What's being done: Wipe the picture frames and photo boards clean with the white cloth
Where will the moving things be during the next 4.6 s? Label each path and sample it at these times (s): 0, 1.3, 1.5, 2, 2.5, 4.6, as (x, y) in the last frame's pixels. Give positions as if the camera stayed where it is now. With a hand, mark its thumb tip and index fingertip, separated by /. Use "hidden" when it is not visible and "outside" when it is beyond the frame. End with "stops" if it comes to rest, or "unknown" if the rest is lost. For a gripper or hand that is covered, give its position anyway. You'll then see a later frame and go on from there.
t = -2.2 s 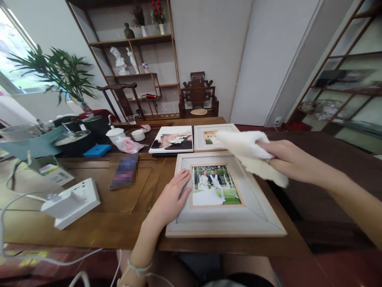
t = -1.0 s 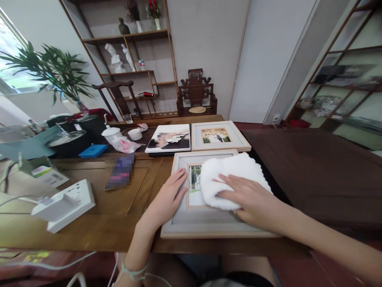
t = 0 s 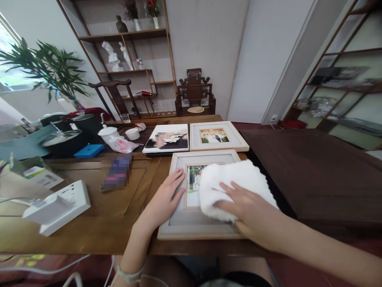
white cloth: (234, 189) (227, 148) (224, 160) (231, 194) (212, 153) (260, 209)
light wooden picture frame with garden wedding photo: (209, 187) (209, 187) (209, 187) (209, 187) (209, 187) (214, 115)
left hand: (185, 188)/(188, 174) (183, 186)/(188, 173) (183, 187)/(188, 173) (183, 187)/(188, 174) (180, 183)/(185, 172) (184, 114)/(188, 120)
right hand: (242, 214)/(212, 204) (224, 163)/(209, 157) (224, 178)/(205, 174) (244, 222)/(212, 213) (212, 170)/(194, 164) (253, 113)/(244, 124)

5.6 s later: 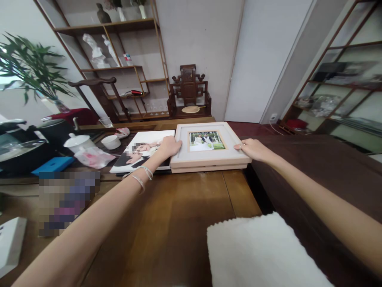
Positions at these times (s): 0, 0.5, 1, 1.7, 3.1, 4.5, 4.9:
white cloth: (263, 255) (263, 255) (256, 259) (255, 254) (300, 216) (243, 207) (241, 204)
white photo board with couple close-up: (145, 151) (145, 151) (151, 150) (150, 150) (174, 262) (194, 228) (191, 228)
left hand: (181, 141)/(175, 144) (180, 140)/(174, 143) (133, 151)/(125, 157) (132, 149)/(124, 159) (148, 205)/(136, 209) (175, 189)/(170, 186) (166, 208)/(164, 192)
right hand: (235, 147)/(235, 149) (234, 147)/(236, 148) (255, 253)/(237, 225) (235, 220)/(233, 219) (317, 265)/(319, 244) (256, 263)/(232, 255) (258, 265)/(230, 252)

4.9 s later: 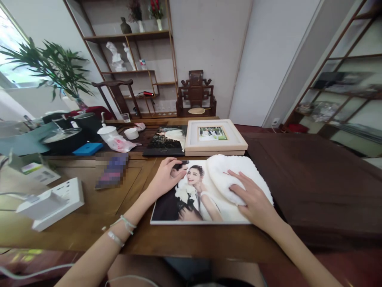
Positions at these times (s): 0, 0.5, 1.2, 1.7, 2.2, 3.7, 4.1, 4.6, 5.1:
white cloth: (239, 180) (236, 181) (236, 177) (236, 177) (237, 178) (230, 159) (221, 167) (221, 169) (228, 203)
left hand: (184, 172)/(182, 163) (184, 175)/(181, 165) (177, 187)/(181, 169) (178, 187)/(182, 171) (179, 189)/(183, 174) (173, 188)/(179, 176) (174, 187)/(178, 176) (175, 191)/(178, 178) (176, 191)/(178, 177)
right hand: (246, 202)/(228, 194) (245, 202)/(227, 191) (243, 197)/(231, 195) (245, 200)/(231, 194) (246, 200)/(230, 191) (238, 183)/(223, 177) (223, 183)/(206, 174) (223, 187)/(205, 176) (238, 232)/(207, 219)

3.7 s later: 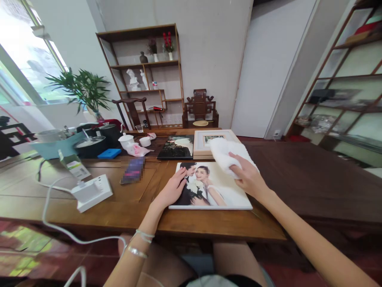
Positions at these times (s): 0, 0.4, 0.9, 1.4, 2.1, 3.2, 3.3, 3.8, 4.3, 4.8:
white cloth: (232, 157) (224, 164) (225, 166) (230, 187) (224, 166) (222, 179) (224, 194) (213, 167) (216, 201) (213, 165)
right hand: (239, 175)/(226, 171) (227, 177)/(212, 170) (226, 180)/(212, 172) (239, 208)/(214, 200) (226, 179)/(211, 174) (225, 197)/(207, 192) (231, 216)/(208, 211) (214, 181)/(200, 179) (223, 225)/(199, 221) (210, 178)/(198, 175)

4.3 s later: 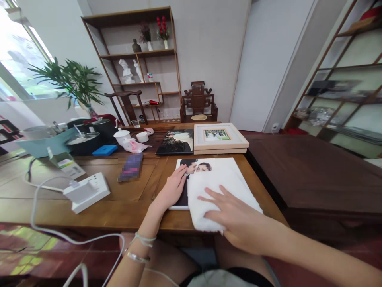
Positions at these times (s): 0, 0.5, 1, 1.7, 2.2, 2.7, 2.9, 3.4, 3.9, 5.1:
white cloth: (221, 198) (215, 160) (219, 198) (208, 176) (243, 190) (202, 160) (193, 161) (239, 166) (233, 194) (226, 166)
left hand: (185, 176)/(189, 168) (185, 176)/(189, 168) (185, 175)/(189, 169) (184, 170)/(187, 163) (188, 176)/(192, 171) (193, 182)/(193, 171) (193, 181)/(195, 173) (191, 181)/(192, 170) stops
right hand: (229, 223)/(204, 219) (212, 173)/(199, 171) (227, 223)/(203, 221) (212, 197)/(194, 195) (264, 218)/(237, 210) (190, 160)/(188, 164) (184, 161)/(182, 165) (238, 168)/(224, 163) (246, 224)/(221, 216) (229, 181)/(214, 178)

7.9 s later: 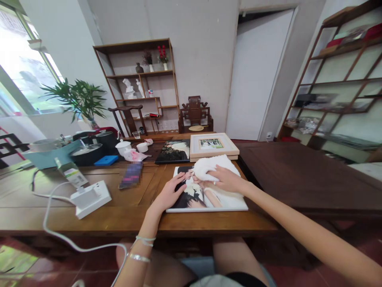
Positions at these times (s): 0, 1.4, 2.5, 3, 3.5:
white cloth: (216, 170) (213, 201) (210, 195) (200, 179) (225, 193)
left hand: (186, 185)/(188, 176) (183, 182)/(188, 176) (182, 183)/(188, 176) (180, 177)/(184, 170) (185, 182)/(188, 178)
right hand: (214, 182)/(204, 179) (217, 224)/(198, 219) (217, 210)/(201, 210) (200, 196)/(187, 195) (243, 215)/(225, 215)

